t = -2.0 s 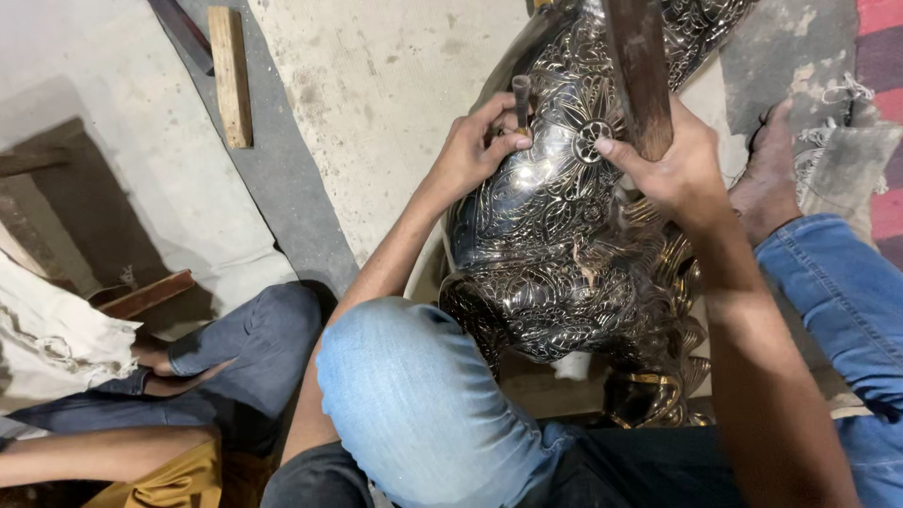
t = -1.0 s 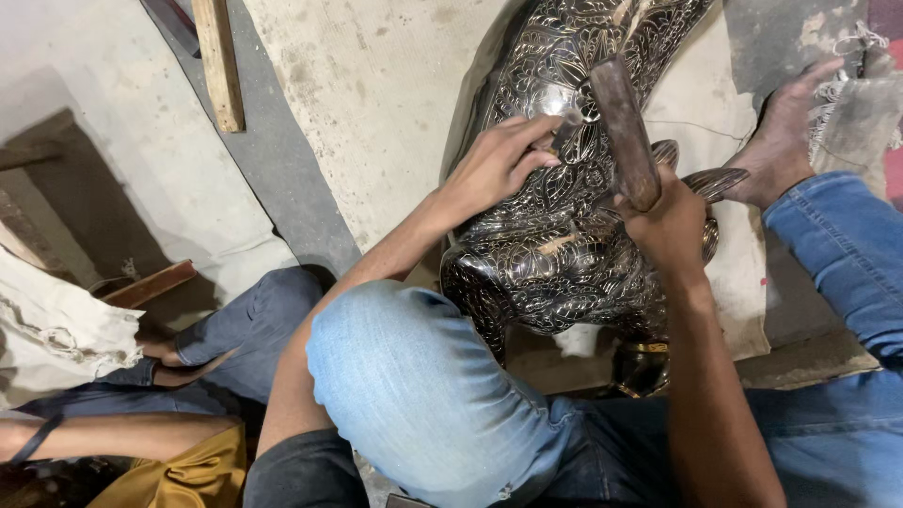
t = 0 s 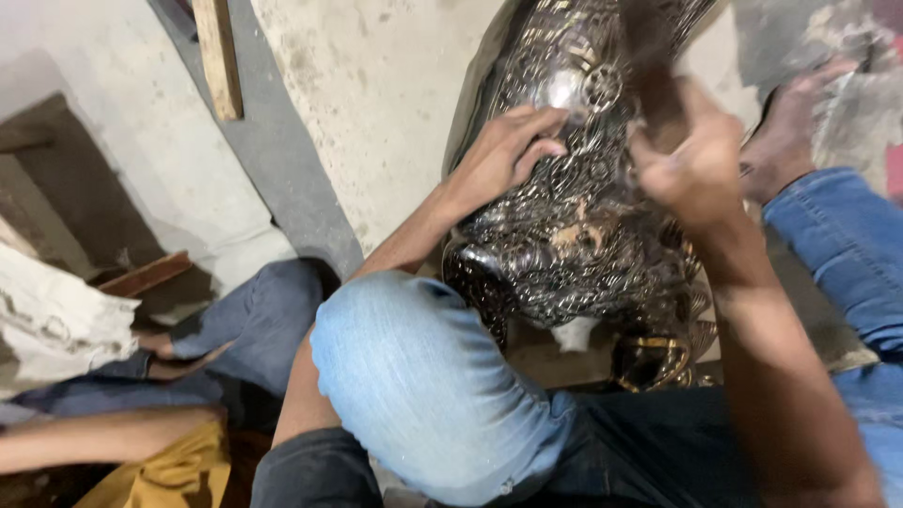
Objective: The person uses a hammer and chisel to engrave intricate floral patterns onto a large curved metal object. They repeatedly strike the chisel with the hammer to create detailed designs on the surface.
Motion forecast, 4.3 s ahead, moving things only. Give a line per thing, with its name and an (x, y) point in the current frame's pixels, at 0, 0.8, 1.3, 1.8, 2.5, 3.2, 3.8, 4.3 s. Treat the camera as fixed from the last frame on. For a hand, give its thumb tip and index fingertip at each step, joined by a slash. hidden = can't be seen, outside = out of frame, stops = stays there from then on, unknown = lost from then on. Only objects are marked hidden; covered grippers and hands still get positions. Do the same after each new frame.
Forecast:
dark wooden mallet stick: (653, 73) (596, 91) (622, 68) (649, 72) (642, 84) (653, 65) (593, 98) (582, 106)
left hand: (562, 151)/(574, 116) (559, 152)/(572, 120) (556, 150)/(566, 120) (552, 151)/(562, 122) (557, 151)/(565, 121) (556, 148)/(559, 120) (554, 153)/(555, 119) (551, 151)/(557, 134)
right hand: (648, 144)/(661, 110) (657, 135)/(659, 112) (640, 139)/(657, 124) (634, 141)/(645, 128) (642, 152)/(653, 144) (651, 123)/(672, 119) (639, 147)/(653, 132) (631, 155)/(635, 132)

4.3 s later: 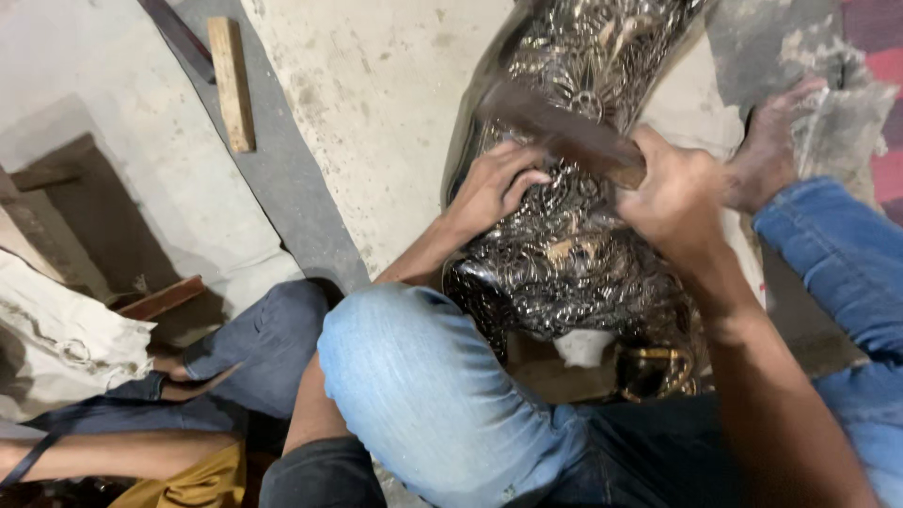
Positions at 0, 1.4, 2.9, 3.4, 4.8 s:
dark wooden mallet stick: (567, 134) (588, 126) (597, 156) (654, 144) (589, 156)
small metal chisel: hidden (546, 160) (556, 170) (562, 172) (554, 170)
right hand: (615, 177)/(618, 156) (612, 164)/(628, 147) (629, 213)/(638, 193) (620, 210)/(636, 192) (620, 202)/(629, 175)

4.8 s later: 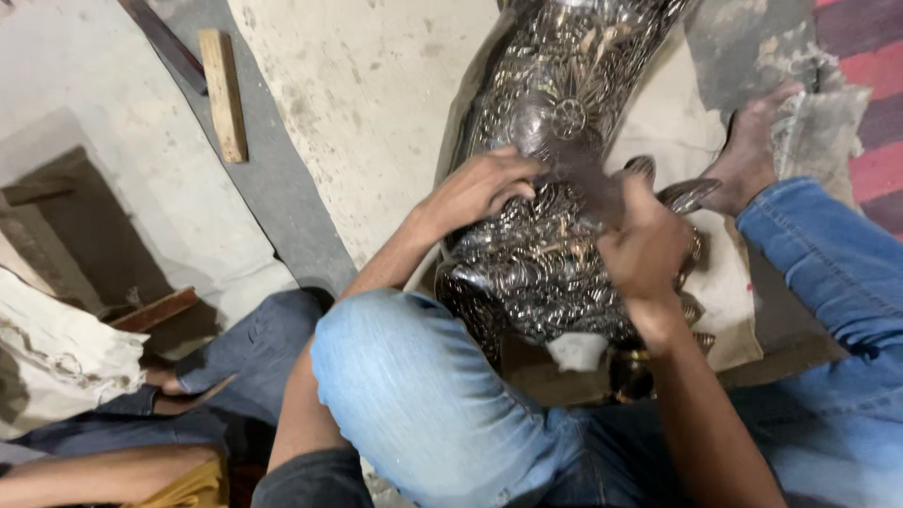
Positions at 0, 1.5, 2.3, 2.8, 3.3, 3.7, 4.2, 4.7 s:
dark wooden mallet stick: (576, 162) (585, 148) (591, 153) (575, 164) (568, 160) (564, 171) (581, 169) (647, 156)
small metal chisel: (543, 176) (507, 144) (319, 355) (327, 390) (326, 387) (324, 347) (322, 297) (546, 154)
left hand: (537, 194)/(549, 170) (510, 165)/(511, 142) (336, 359)/(326, 352) (347, 383)/(335, 379) (349, 385)/(333, 377) (358, 406)/(344, 397) (339, 290)/(325, 280) (543, 178)/(547, 146)
right hand: (608, 207)/(615, 180) (592, 200)/(602, 192) (580, 201)/(602, 188) (571, 201)/(594, 189) (567, 200)/(591, 189) (563, 209)/(586, 198) (566, 207)/(595, 198) (621, 218)/(659, 216)

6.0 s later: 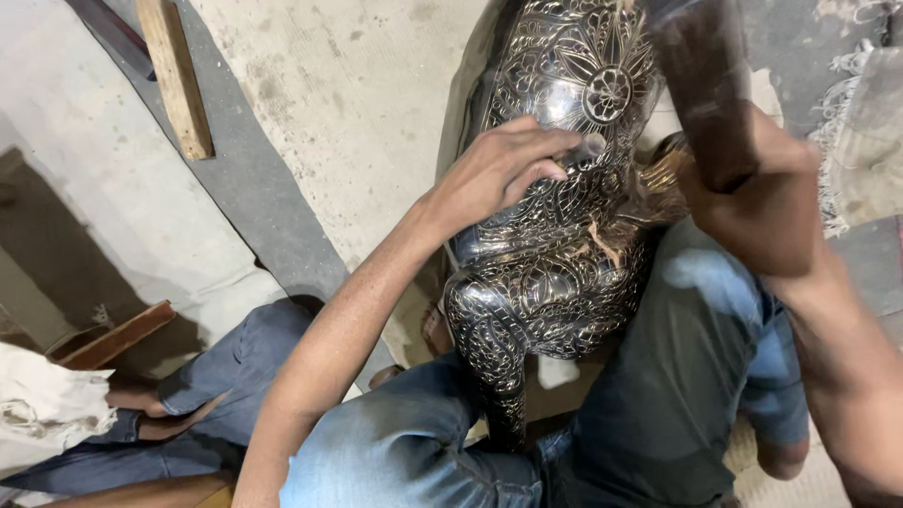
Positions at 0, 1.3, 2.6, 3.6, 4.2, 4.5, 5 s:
dark wooden mallet stick: (705, 87) (635, 133) (648, 133) (630, 139) (620, 133) (636, 114) (624, 114)
small metal chisel: (581, 150) (568, 155) (565, 153) (564, 160) (566, 162) (581, 157) (576, 158)
right hand: (689, 166)/(721, 155) (689, 159)/(706, 157) (688, 161)/(696, 147) (684, 167)/(689, 132) (677, 164)/(677, 112) (668, 164)/(674, 96) (671, 166)/(667, 113)

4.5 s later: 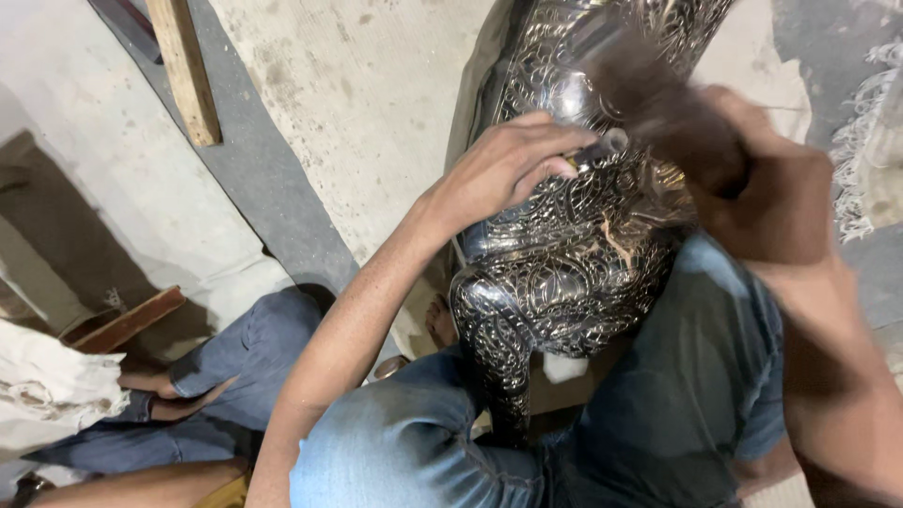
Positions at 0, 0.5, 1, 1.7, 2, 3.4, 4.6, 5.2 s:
dark wooden mallet stick: (660, 106) (647, 106) (631, 115) (620, 109) (655, 97) (635, 125) (561, 133) (565, 89)
small metal chisel: (600, 150) (594, 150) (584, 153) (584, 151) (597, 145) (560, 142) hidden (543, 147)
left hand: (574, 176)/(592, 140) (574, 176)/(593, 140) (574, 175)/(592, 138) (570, 173)/(589, 138) (573, 175)/(592, 137) (556, 166)/(561, 128) (549, 168)/(560, 155) (548, 163)/(550, 137)
right hand: (692, 160)/(703, 87) (694, 161)/(695, 106) (695, 165)/(695, 111) (694, 164)/(695, 116) (702, 155)/(705, 104) (697, 179)/(695, 113) (665, 144)/(603, 101) (659, 129)/(612, 56)

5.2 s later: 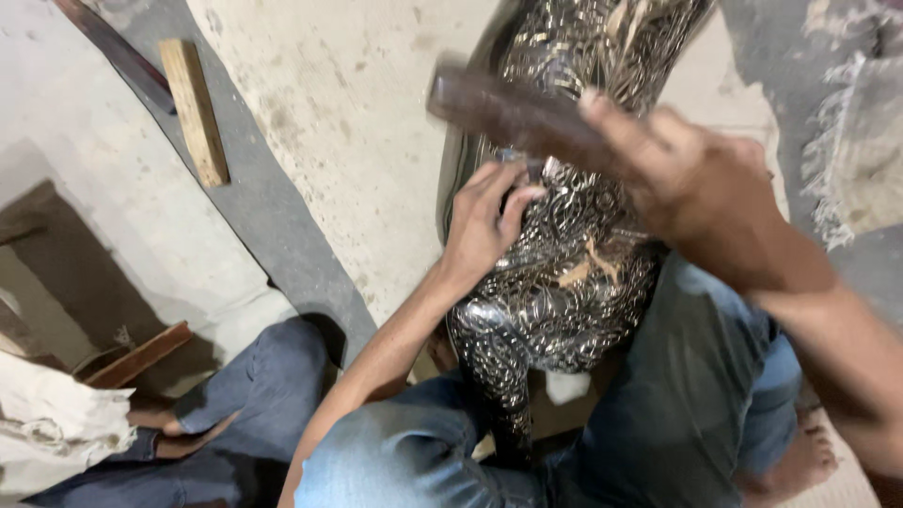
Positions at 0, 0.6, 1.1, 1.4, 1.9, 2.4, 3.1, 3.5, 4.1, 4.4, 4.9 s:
dark wooden mallet stick: (539, 124) (559, 129) (556, 147) (558, 141) (561, 150) (573, 143) (587, 109) (572, 145) (590, 111) (566, 160) (566, 132)
right hand: (628, 156)/(577, 95) (646, 163)/(608, 121) (644, 171)/(619, 126) (641, 183)/(616, 126) (670, 166)/(623, 124) (683, 154)/(634, 103) (689, 155)/(660, 84) (667, 164)/(617, 132) (665, 168)/(639, 124) (666, 151)/(619, 127) (669, 152)/(626, 122)

